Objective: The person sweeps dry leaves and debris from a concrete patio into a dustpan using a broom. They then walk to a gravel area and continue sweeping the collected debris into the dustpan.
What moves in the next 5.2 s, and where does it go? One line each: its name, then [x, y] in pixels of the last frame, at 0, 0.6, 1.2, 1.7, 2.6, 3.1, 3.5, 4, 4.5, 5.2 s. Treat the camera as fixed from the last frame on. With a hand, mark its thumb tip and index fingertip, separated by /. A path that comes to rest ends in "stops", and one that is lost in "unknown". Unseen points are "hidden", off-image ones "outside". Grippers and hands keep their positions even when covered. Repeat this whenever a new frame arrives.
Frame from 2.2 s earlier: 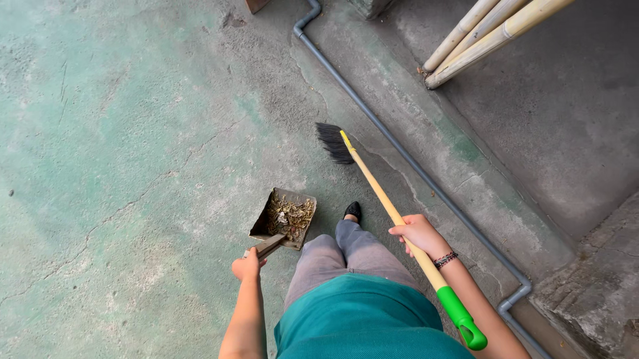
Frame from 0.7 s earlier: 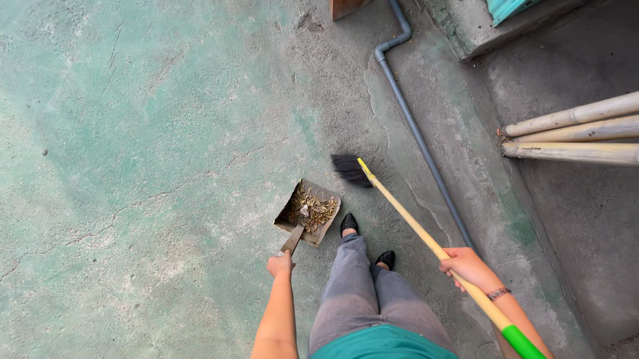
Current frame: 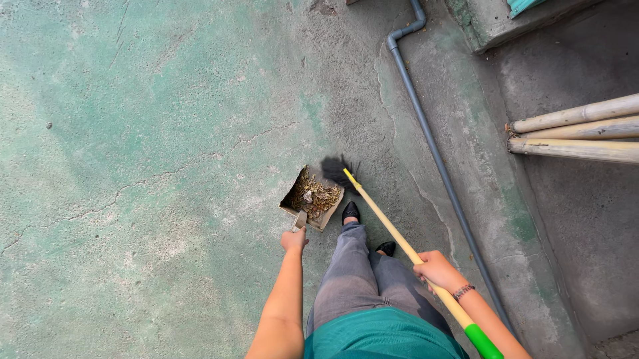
broom with wooden handle, green grip and black bristles: [404, 244] [415, 237] [415, 259] [400, 230] [362, 215] [353, 108] [335, 44] outside outside outside
long-handled metal dustpan with dry leaves: [312, 198] [311, 202] [311, 209] [307, 205] [287, 218] [276, 167] [261, 115] [204, 70] [136, 23] outside
left hand: [306, 224]/[302, 234] [296, 241]/[294, 249] [302, 247]/[298, 254] [299, 245]/[299, 256] [282, 236]/[289, 245] [270, 192]/[283, 199] [254, 144]/[268, 151] [192, 83]/[202, 91] [129, 30]/[144, 39] outside
right hand: [417, 271]/[415, 269] [421, 264]/[418, 250] [429, 289]/[427, 278] [416, 270]/[413, 249] [392, 243]/[390, 240] [401, 132]/[396, 134] [383, 58]/[380, 64] outside outside outside

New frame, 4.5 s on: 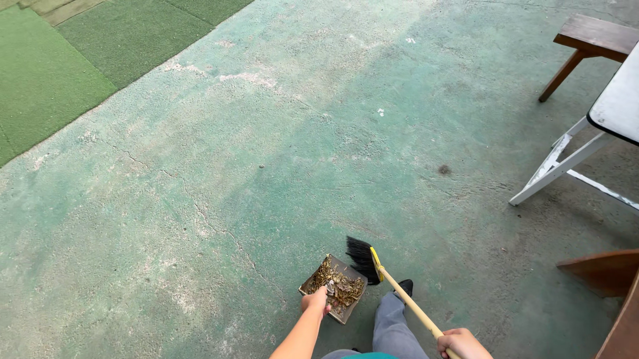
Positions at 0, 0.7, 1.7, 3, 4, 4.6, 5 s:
broom with wooden handle, green grip and black bristles: [406, 298] [452, 190] [448, 92] [484, 2] outside outside outside
long-handled metal dustpan with dry leaves: [334, 287] [382, 192] [401, 105] [440, 12] outside outside outside
left hand: [326, 286]/[326, 298] [366, 200]/[367, 213] [390, 104]/[390, 114] [436, 11]/[438, 17] outside outside outside
right hand: [437, 344]/[438, 347] [478, 219]/[477, 222] [471, 109]/[467, 113] [501, 10]/[499, 14] outside outside outside

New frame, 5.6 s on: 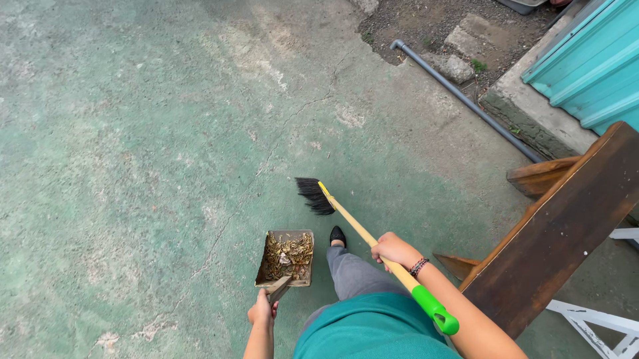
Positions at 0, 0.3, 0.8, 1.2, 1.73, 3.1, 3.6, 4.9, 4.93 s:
broom with wooden handle, green grip and black bristles: [372, 242] [365, 196] [356, 164] [340, 157] [329, 167] [299, 159] [302, 180] [287, 168] [288, 166]
long-handled metal dustpan with dry leaves: [286, 258] [281, 215] [272, 179] [259, 174] [250, 174] [234, 188] [229, 194] [228, 187] [230, 185]
left hand: [265, 285]/[273, 298] [257, 244]/[264, 257] [245, 204]/[251, 217] [243, 196]/[245, 208] [231, 197]/[234, 210] [212, 219]/[215, 230] [213, 216]/[218, 228] [216, 204]/[221, 218] [216, 202]/[221, 216]
right hand: [375, 255]/[379, 258] [365, 208]/[369, 209] [354, 173]/[354, 176] [337, 172]/[339, 175] [334, 173]/[333, 174] [300, 169]/[305, 163] [302, 184]/[304, 184] [288, 175]/[288, 179] [288, 173]/[289, 177]

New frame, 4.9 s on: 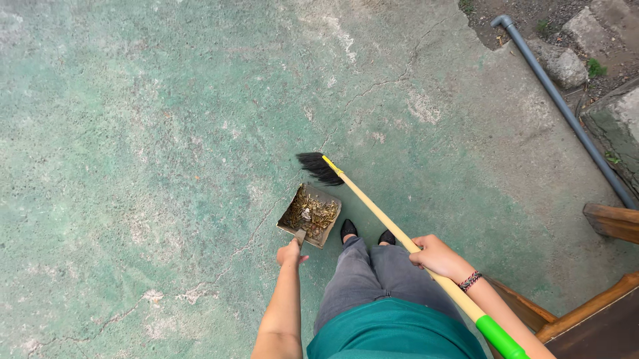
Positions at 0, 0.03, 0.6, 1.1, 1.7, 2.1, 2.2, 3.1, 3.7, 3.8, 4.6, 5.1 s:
broom with wooden handle, green grip and black bristles: [410, 245] [412, 243] [469, 171] [509, 92] [474, 37] [441, 53] [453, 53] [451, 49] [473, 33] [476, 33] [570, 11] [608, 6]
long-handled metal dustpan with dry leaves: [309, 214] [310, 213] [349, 151] [367, 75] [358, 38] [350, 31] [349, 31] [346, 30] [354, 25] [358, 22] outside outside
left hand: [296, 236]/[298, 250] [296, 234]/[299, 249] [324, 169]/[328, 181] [343, 102]/[345, 117] [341, 54]/[340, 70] [338, 48]/[337, 63] [336, 47]/[336, 62] [343, 50]/[338, 63] [342, 40]/[341, 55] [346, 35]/[344, 51] outside outside
right hand: [413, 259]/[409, 258] [415, 257]/[411, 257] [468, 181]/[462, 184] [504, 101]/[502, 110] [474, 41]/[475, 41] [445, 59]/[441, 58] [455, 55]/[449, 57] [453, 53]/[448, 52] [474, 36]/[472, 34] [478, 36]/[475, 35] [571, 10]/[564, 19] [607, 1]/[606, 14]

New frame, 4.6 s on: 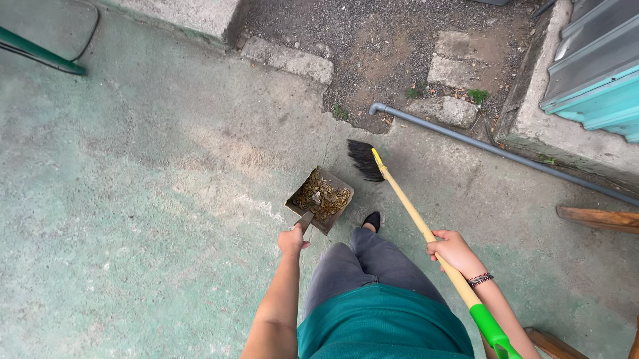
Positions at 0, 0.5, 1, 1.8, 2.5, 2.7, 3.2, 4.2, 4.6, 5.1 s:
broom with wooden handle, green grip and black bristles: [428, 235] [456, 197] [433, 172] [422, 178] [421, 179] [414, 183] [414, 172] [432, 150] [443, 116] [490, 60]
long-handled metal dustpan with dry leaves: [319, 199] [344, 150] [346, 129] [347, 123] [344, 124] [343, 124] [341, 124] [331, 126] [332, 109] [344, 51]
left hand: [299, 223]/[300, 238] [320, 168]/[317, 183] [329, 142]/[324, 157] [335, 139]/[327, 152] [330, 142]/[322, 155] [328, 143]/[319, 155] [327, 144]/[318, 156] [308, 143]/[304, 158] [304, 121]/[305, 140] [316, 79]/[321, 96]
right hand: [429, 250]/[429, 234] [452, 205]/[458, 194] [428, 184]/[431, 184] [417, 184]/[423, 181] [415, 186]/[423, 178] [409, 190]/[417, 181] [407, 179]/[417, 168] [429, 159]/[433, 149] [443, 120]/[440, 114] [491, 63]/[483, 61]

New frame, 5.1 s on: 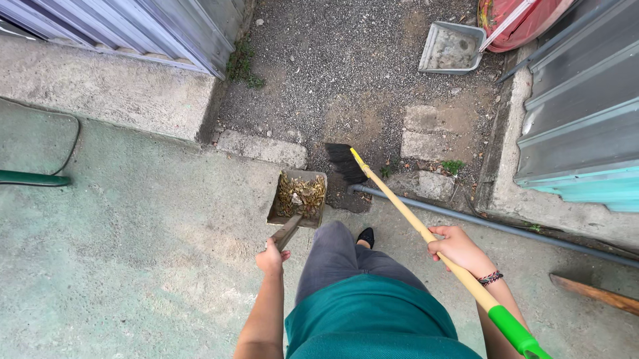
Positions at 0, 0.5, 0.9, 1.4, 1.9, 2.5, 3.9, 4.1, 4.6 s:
broom with wooden handle, green grip and black bristles: [430, 239] [427, 169] [379, 98] [357, 45] [356, 3] outside outside [323, 8] outside
long-handled metal dustpan with dry leaves: [298, 198] [298, 148] [280, 97] [274, 66] [269, 38] [254, 34] stops
left hand: [271, 236]/[279, 247] [269, 175]/[275, 186] [258, 123]/[264, 137] [252, 85]/[259, 99] [248, 56]/[254, 73] [244, 51]/[248, 65] [256, 48]/[255, 62] stops
right hand: [430, 250]/[426, 233] [426, 177]/[425, 174] [378, 103]/[377, 105] [356, 49]/[359, 48] [357, 7]/[359, 9] [332, 6]/[337, 4] [339, 2]/outside [327, 14]/[328, 13] outside

